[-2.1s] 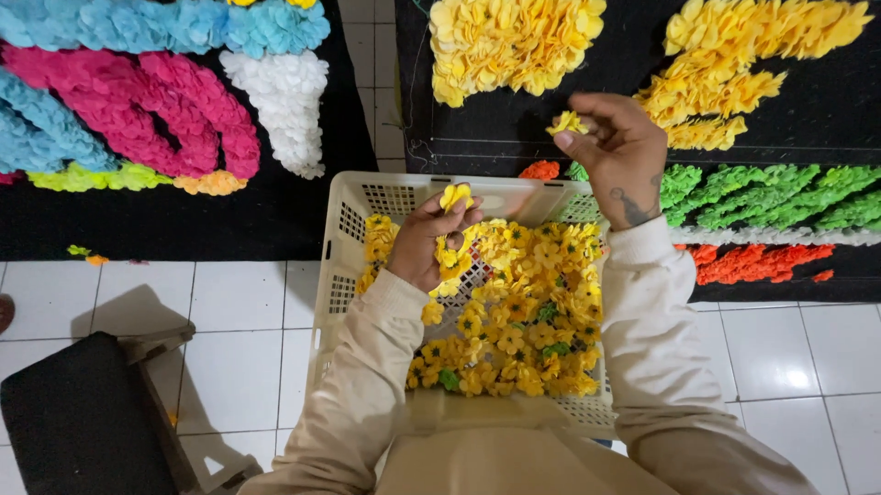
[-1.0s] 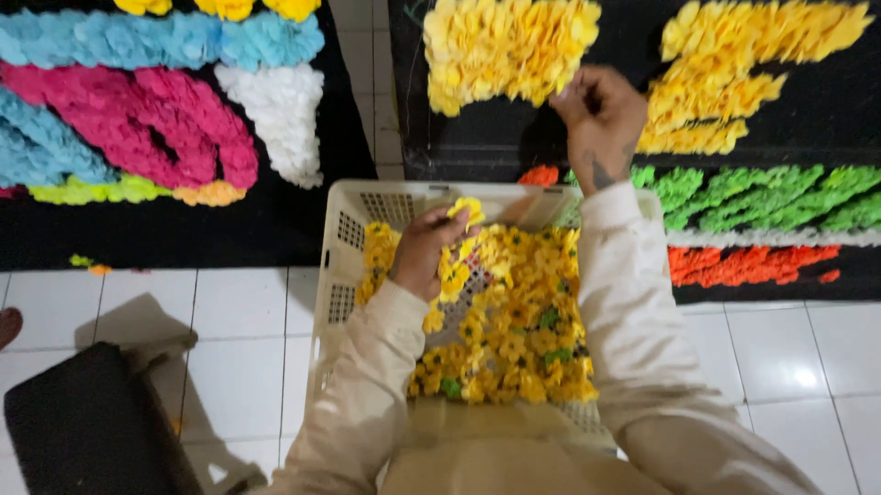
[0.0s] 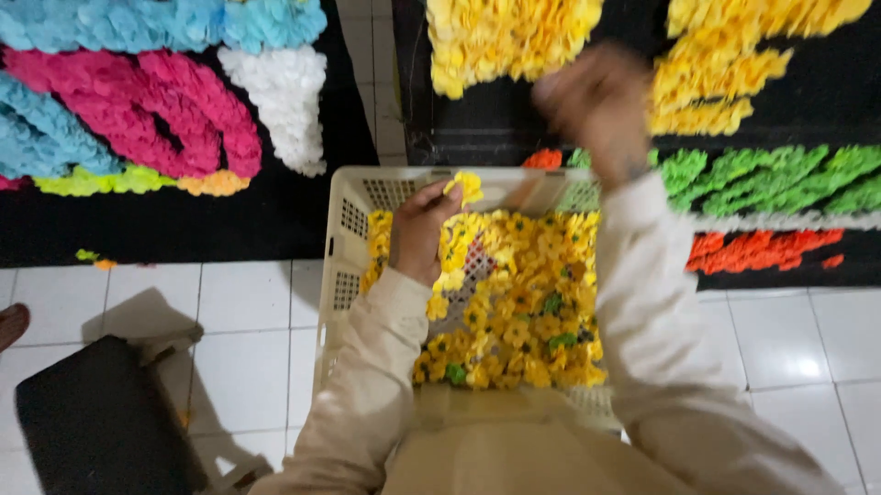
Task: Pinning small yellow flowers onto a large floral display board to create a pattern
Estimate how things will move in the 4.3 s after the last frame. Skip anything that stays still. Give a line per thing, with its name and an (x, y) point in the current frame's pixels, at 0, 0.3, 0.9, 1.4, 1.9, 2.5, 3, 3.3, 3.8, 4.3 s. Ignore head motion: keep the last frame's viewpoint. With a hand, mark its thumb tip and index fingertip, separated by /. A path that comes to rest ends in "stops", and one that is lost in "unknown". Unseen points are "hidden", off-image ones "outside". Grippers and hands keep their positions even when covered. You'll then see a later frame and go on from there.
small yellow flower: (465, 186) (480, 150) (491, 85) (482, 90) (489, 65) hidden hidden hidden hidden hidden
small yellow flower: hidden (442, 221) (451, 208) (453, 197) (448, 177) (497, 123) (497, 80) (504, 68) hidden hidden
small yellow flower: hidden hidden hidden hidden hidden (409, 165) (431, 171) (435, 171) (456, 166) (509, 95)
left hand: (463, 187)/(456, 176) (430, 174)/(448, 189) (445, 188)/(455, 178) (446, 187)/(453, 173) (438, 179)/(444, 167) (410, 173)/(408, 162) (430, 177)/(431, 171) (434, 181)/(432, 181) (453, 176)/(447, 162) (447, 251)/(458, 243)
right hand: (539, 84)/(554, 92) (476, 156)/(478, 144) (497, 87)/(502, 78) (485, 89)/(491, 81) (496, 73)/(516, 96) (499, 124)/(500, 112) (498, 79)/(507, 71) (500, 70)/(517, 75) (486, 124)/(493, 125) (517, 92)/(521, 79)

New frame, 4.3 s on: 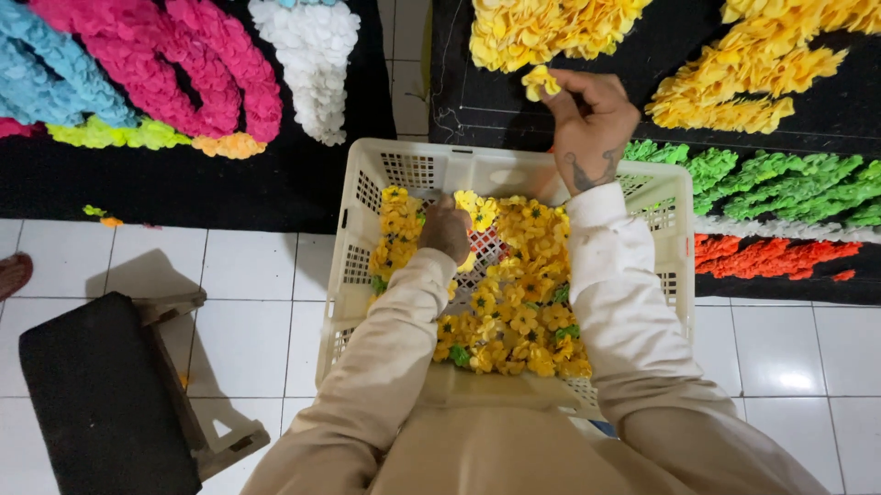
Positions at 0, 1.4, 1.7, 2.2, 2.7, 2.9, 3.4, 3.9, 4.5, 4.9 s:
small yellow flower: hidden (563, 110) (562, 77) hidden hidden hidden hidden hidden hidden hidden
small yellow flower: hidden (461, 167) (479, 173) (498, 172) (554, 86) (563, 72) hidden hidden hidden hidden
small yellow flower: hidden hidden hidden hidden hidden hidden (505, 205) (597, 85) (598, 72) hidden
left hand: (457, 240)/(469, 234) (464, 168)/(468, 167) (483, 175)/(478, 171) (501, 193)/(478, 176) (432, 303)/(451, 288) (437, 294)/(457, 289) (495, 200)/(503, 183) (501, 184)/(496, 166) (485, 184)/(474, 167) (493, 181)/(481, 173)
right hand: (549, 81)/(554, 67) (564, 112)/(568, 101) (563, 76)/(571, 68) (499, 183)/(497, 158) (565, 82)/(572, 73) (570, 62)/(588, 71) (507, 202)/(503, 182) (597, 92)/(607, 85) (581, 73)/(591, 74) (549, 106)/(575, 109)

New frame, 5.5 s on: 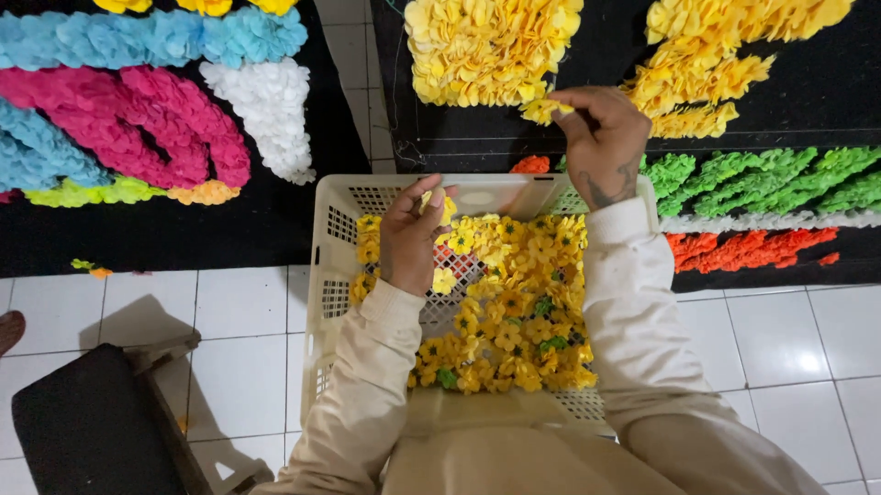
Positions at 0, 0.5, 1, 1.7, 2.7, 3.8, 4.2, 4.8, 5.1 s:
small yellow flower: (542, 109) (541, 98) (526, 86) (524, 93) hidden hidden hidden hidden hidden
small yellow flower: (440, 206) (439, 205) (450, 208) (450, 201) (539, 155) (537, 56) (529, 77) hidden hidden
left hand: (440, 194)/(439, 179) (436, 194)/(435, 183) (447, 194)/(447, 182) (449, 196)/(445, 185) (514, 201)/(512, 136) (516, 183)/(518, 117) (443, 229)/(399, 181) (462, 263)/(450, 219) (418, 113)/(407, 99)
right hand: (555, 109)/(550, 97) (550, 92)/(550, 89) (535, 85)/(535, 78) (537, 84)/(540, 79) (544, 154)/(547, 138) (534, 56)/(546, 66) (527, 91)/(531, 105) (529, 94)/(536, 92) outside/(586, 45)

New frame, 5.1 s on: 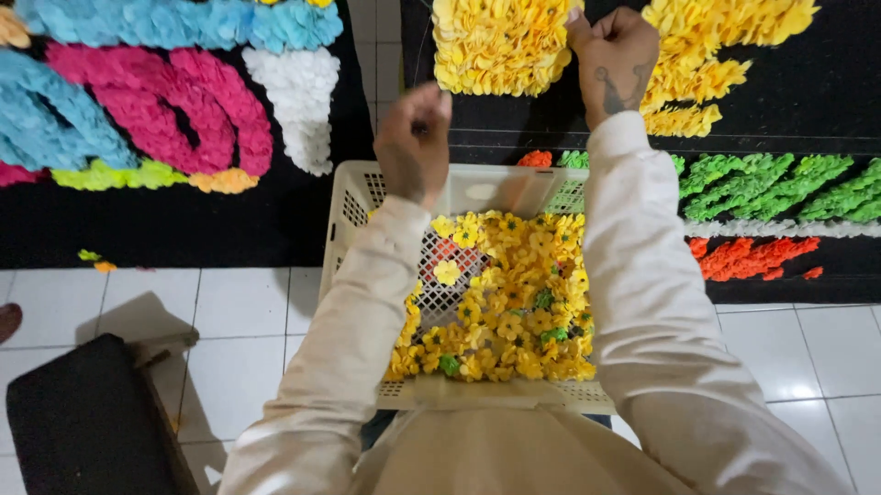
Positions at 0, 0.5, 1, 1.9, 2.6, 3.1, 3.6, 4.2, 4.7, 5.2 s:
small yellow flower: hidden hidden (494, 293) (501, 156) (495, 116) (490, 118) (490, 118) (490, 118) (490, 118) hidden
small yellow flower: hidden hidden hidden hidden (465, 204) (467, 205) (513, 143) (460, 204) (505, 127) (497, 116)
small green flower: hidden hidden hidden (450, 238) (445, 238) (448, 238) (443, 226) (435, 237) (435, 245) (435, 247)
left hand: (447, 103)/(437, 92) (453, 17)/(447, 26) (466, 273)/(463, 240) (466, 195)/(469, 192) (456, 194)/(460, 188) (449, 182)/(458, 202) (445, 197)/(462, 187) (450, 204)/(461, 195) stops
right hand: (575, 7)/(598, 51) (482, 335)/(471, 296) (506, 306)/(507, 288) (515, 156)/(505, 146) (502, 119)/(509, 118) (487, 182)/(487, 173) (516, 143)/(514, 133) (464, 207)/(454, 184) (512, 128)/(510, 118) (500, 111)/(509, 115)

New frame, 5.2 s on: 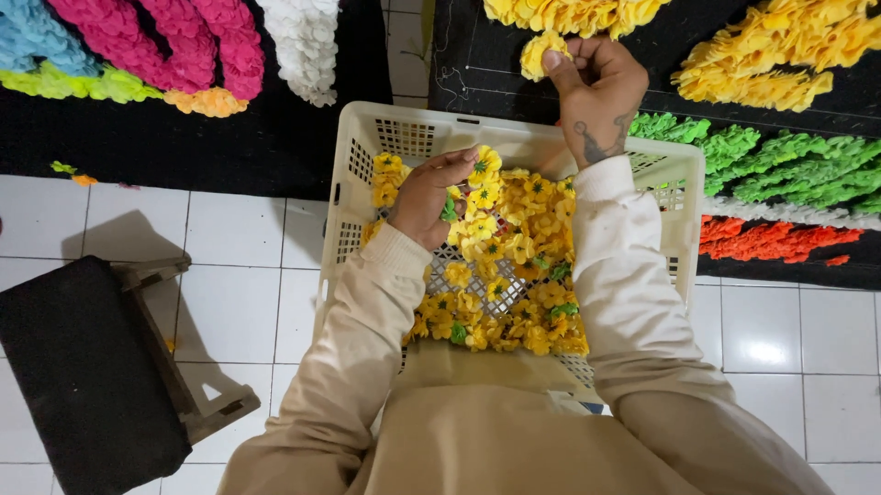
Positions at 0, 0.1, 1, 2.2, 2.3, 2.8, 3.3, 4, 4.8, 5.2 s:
small yellow flower: (483, 165) (484, 170) (562, 57) hidden hidden hidden hidden hidden hidden hidden
small green flower: (449, 210) (447, 212) (479, 199) (509, 166) (517, 161) (562, 134) hidden hidden hidden hidden
small yellow flower: hidden hidden hidden hidden hidden hidden (529, 149) (550, 192) (572, 181) (557, 111)
left hand: (475, 159)/(478, 149) (472, 163)/(479, 150) (476, 166)/(486, 152) (482, 179)/(490, 162) (462, 144)/(476, 148) (520, 117)/(519, 87) (531, 136)/(524, 106) (551, 196)/(546, 159) (496, 144)/(514, 146) (517, 140)/(521, 71)
right hand: (549, 48)/(560, 54) (547, 45)/(566, 58) (560, 58)/(566, 52) (509, 178)/(512, 171) (532, 159)/(538, 148) (555, 141)/(560, 117) (535, 153)/(539, 141) (529, 216)/(524, 185) (533, 171)/(522, 156) (562, 103)/(566, 91)

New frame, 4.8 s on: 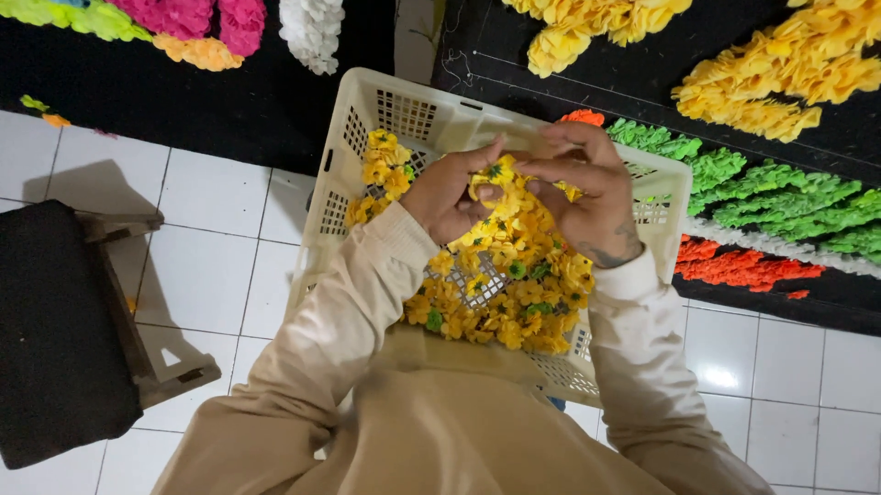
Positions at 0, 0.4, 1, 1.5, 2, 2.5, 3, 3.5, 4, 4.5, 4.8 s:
small yellow flower: (567, 188) (562, 117) (570, 49) (561, 40) hidden hidden hidden hidden hidden hidden hidden
small yellow flower: (493, 177) hidden hidden hidden hidden (573, 86) (567, 62) (571, 48) (569, 26) hidden hidden
left hand: (497, 142)/(514, 147) (518, 141)/(531, 71) (510, 151)/(545, 61) (516, 153)/(549, 59) (499, 88)/(524, 120) (514, 132)/(547, 44) (517, 139)/(547, 55) (518, 142)/(548, 53) (519, 138)/(549, 52) (471, 291)/(487, 254) (481, 330)/(492, 267)
right hand: (530, 173)/(522, 157) (568, 109)/(573, 98) (578, 46)/(582, 48) (573, 31)/(583, 57) (505, 168)/(508, 147) (579, 81)/(583, 69) (584, 48)/(590, 43) (585, 36)/(589, 30) (576, 25)/(583, 28) (571, 32)/(598, 54) (645, 34)/(655, 42)

